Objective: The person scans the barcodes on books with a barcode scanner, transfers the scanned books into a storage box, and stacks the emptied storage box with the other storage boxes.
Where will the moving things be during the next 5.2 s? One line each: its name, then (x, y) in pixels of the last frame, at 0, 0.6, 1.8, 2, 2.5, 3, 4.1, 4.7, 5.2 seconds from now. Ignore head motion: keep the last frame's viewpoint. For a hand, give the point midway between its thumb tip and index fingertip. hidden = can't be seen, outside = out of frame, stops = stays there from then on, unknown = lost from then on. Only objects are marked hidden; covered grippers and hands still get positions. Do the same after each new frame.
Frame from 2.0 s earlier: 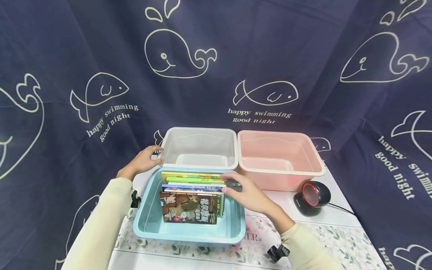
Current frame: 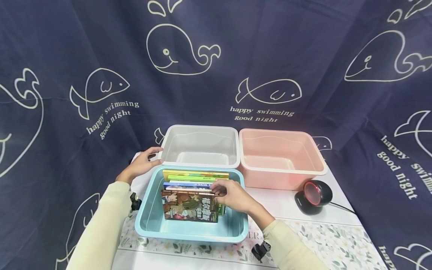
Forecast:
brown illustrated book: (190, 206) (190, 207) (189, 210) (190, 211) (192, 205) (210, 181) (290, 197) (297, 219) (298, 225)
right hand: (216, 195) (216, 198) (207, 203) (207, 203) (212, 195) (235, 177) (322, 204) (324, 228) (324, 234)

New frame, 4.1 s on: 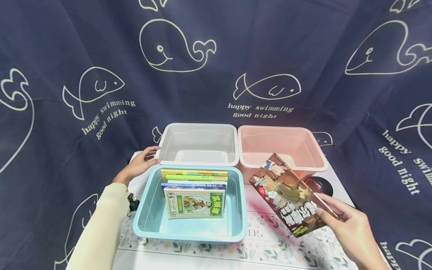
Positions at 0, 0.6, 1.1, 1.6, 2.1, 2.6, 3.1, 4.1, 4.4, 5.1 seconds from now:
brown illustrated book: (289, 195) (296, 217) (298, 223) (296, 213) (287, 180) (265, 158) (238, 147) (209, 140) (205, 141) (199, 155)
right hand: (321, 202) (324, 225) (324, 231) (324, 220) (317, 185) (290, 156) (264, 141) (230, 131) (224, 132) (217, 150)

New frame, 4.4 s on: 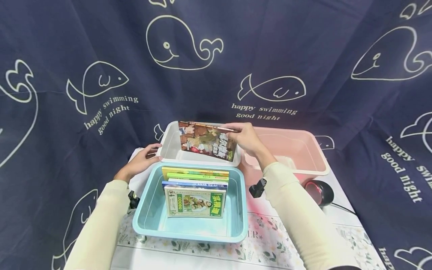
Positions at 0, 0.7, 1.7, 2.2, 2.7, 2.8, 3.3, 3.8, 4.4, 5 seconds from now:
brown illustrated book: (208, 141) (202, 154) (203, 159) (205, 160) hidden hidden hidden hidden hidden hidden
right hand: (227, 133) (220, 150) (216, 160) (217, 162) (217, 162) (217, 160) (223, 154) (221, 176) (221, 191) (219, 192)

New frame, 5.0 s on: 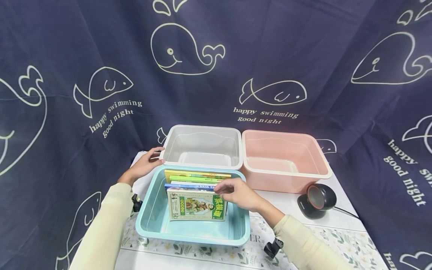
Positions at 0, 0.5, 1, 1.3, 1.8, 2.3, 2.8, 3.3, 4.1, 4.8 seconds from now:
cream and green book: (197, 205) (197, 205) (197, 205) (195, 205) (189, 207) (189, 207) (189, 207) (188, 210) (195, 209) (214, 176)
right hand: (221, 194) (222, 194) (222, 195) (221, 194) (215, 196) (213, 196) (210, 199) (207, 201) (212, 198) (243, 169)

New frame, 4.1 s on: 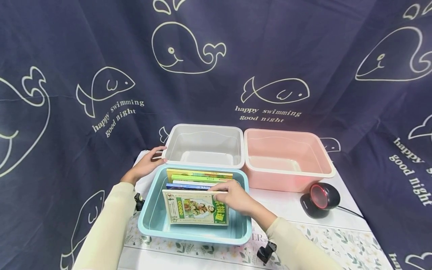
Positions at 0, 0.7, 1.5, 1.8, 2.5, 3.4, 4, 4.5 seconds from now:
cream and green book: (196, 208) (215, 176) (293, 189) (309, 209) (309, 228) (301, 206) (280, 166) (250, 140)
right hand: (214, 197) (244, 169) (337, 195) (351, 216) (341, 235) (332, 210) (313, 168) (279, 138)

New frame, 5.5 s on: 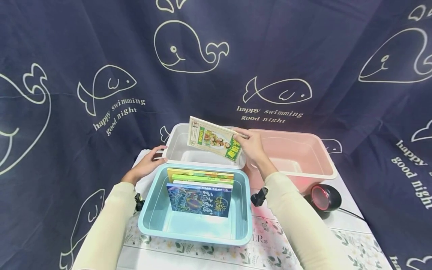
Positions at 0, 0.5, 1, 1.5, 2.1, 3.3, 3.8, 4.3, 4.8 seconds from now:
cream and green book: (215, 139) (208, 154) (207, 159) (209, 160) hidden hidden hidden hidden hidden
right hand: (237, 133) (226, 149) (224, 157) (224, 160) (226, 159) (223, 188) (214, 193) (210, 196) (209, 197)

